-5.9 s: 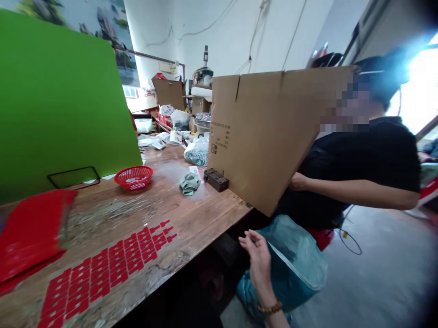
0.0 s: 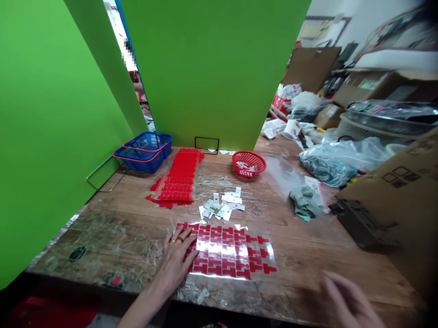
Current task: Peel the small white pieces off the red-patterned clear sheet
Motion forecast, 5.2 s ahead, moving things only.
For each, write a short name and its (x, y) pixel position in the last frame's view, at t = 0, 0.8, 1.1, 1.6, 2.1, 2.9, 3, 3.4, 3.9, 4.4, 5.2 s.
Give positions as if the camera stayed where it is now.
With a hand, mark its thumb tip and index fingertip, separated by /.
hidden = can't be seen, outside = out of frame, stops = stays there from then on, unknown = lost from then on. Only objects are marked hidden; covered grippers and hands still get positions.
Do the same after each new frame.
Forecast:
small shiny white piece: hidden (244, 210) (237, 245) (239, 265) (235, 243) (240, 250) (241, 250) (243, 246) stops
left hand: (193, 249)/(197, 237) (210, 253)/(213, 241) (231, 241)/(234, 246) (248, 267)/(242, 267) (242, 241)/(237, 246) (247, 247)/(241, 251) (247, 247)/(242, 251) (249, 242)/(244, 247) (254, 240)/(249, 244) (252, 241)/(249, 244) (251, 247)/(250, 241)
right hand: (303, 270)/(302, 260) (252, 217)/(253, 221) (253, 252)/(244, 253) (253, 266)/(250, 262) (273, 266)/(267, 265) (267, 259)/(262, 258) (267, 259)/(264, 260) (266, 260)/(259, 254) (265, 258)/(260, 256) (265, 259)/(262, 263) (274, 261)/(278, 265)

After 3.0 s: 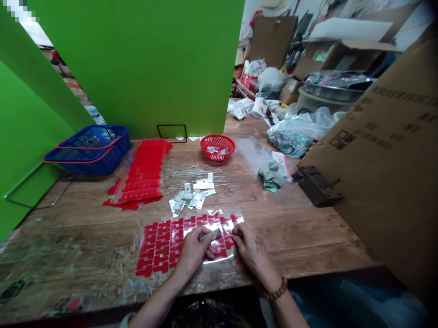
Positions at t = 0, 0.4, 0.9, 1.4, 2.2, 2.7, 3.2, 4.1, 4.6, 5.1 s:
small shiny white piece: (211, 236) (213, 231) (219, 226) (218, 226) (218, 229) (218, 246) (219, 245) (217, 244) stops
red T-shaped sticker: hidden hidden hidden hidden (237, 238) (223, 247) (224, 246) (223, 245) stops
left hand: (216, 232)/(213, 236) (218, 227)/(215, 232) (224, 223)/(220, 227) (223, 224)/(220, 227) (222, 230)/(221, 225) (222, 252)/(223, 239) (225, 251)/(224, 238) (222, 250)/(223, 238) (224, 248)/(223, 239) (221, 243)/(219, 237)
right hand: (239, 237)/(236, 239) (236, 238)/(230, 235) (236, 237)/(232, 236) (236, 237)/(233, 242) (242, 238)/(246, 240) (231, 245)/(234, 249) (231, 246)/(233, 250) (230, 245)/(231, 250) stops

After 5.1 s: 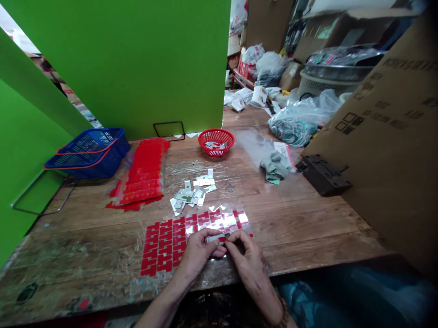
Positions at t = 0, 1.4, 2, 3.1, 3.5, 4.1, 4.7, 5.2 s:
small shiny white piece: (217, 239) (216, 238) (216, 237) (215, 238) (213, 242) (220, 243) (218, 168) hidden
red T-shaped sticker: (222, 240) (224, 239) (223, 238) (224, 239) (224, 239) (224, 240) (224, 167) hidden
left hand: (223, 240)/(221, 233) (225, 239)/(220, 234) (223, 240)/(219, 232) (222, 240)/(218, 234) (224, 239)/(219, 239) (218, 244)/(216, 241) (193, 213)/(194, 205) (187, 213)/(187, 197)
right hand: (230, 243)/(230, 246) (232, 237)/(231, 242) (232, 236)/(230, 236) (230, 229)/(227, 241) (224, 237)/(224, 240) (222, 244)/(223, 239) (223, 167)/(226, 166) (216, 153)/(218, 154)

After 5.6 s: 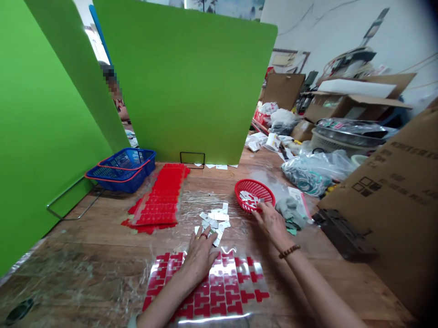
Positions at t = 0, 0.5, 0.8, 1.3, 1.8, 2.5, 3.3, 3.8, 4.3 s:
small shiny white piece: hidden hidden hidden hidden hidden (214, 276) (214, 265) (213, 264) (212, 256)
left hand: (217, 252)/(219, 235) (202, 262)/(204, 246) (195, 284)/(197, 259) (194, 286)/(197, 265) (197, 291)/(201, 274) (214, 274)/(211, 276) (216, 264)/(213, 261) (214, 265)/(213, 262) (214, 255)/(211, 252)
right hand: (255, 210)/(254, 210) (220, 223)/(218, 219) (241, 239)/(233, 230) (243, 248)/(236, 244) (231, 229)/(226, 231) (243, 267)/(238, 266) (239, 264)/(234, 265) stops

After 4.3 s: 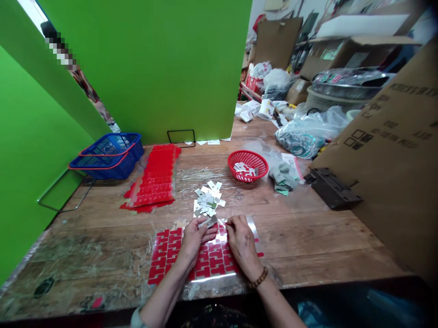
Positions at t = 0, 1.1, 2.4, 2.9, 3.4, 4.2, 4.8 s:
small shiny white piece: (209, 223) (215, 241) (221, 245) (219, 245) (216, 242) stops
left hand: (210, 222)/(208, 219) (216, 241)/(217, 234) (225, 246)/(224, 240) (229, 245)/(223, 240) (226, 241)/(221, 237) (226, 244)/(220, 239) (227, 244)/(220, 239)
right hand: (233, 227)/(227, 228) (236, 241)/(237, 247) (236, 247)/(235, 252) (235, 247)/(234, 251) (231, 247)/(232, 253) (233, 242)/(231, 246) (234, 243)/(230, 246)

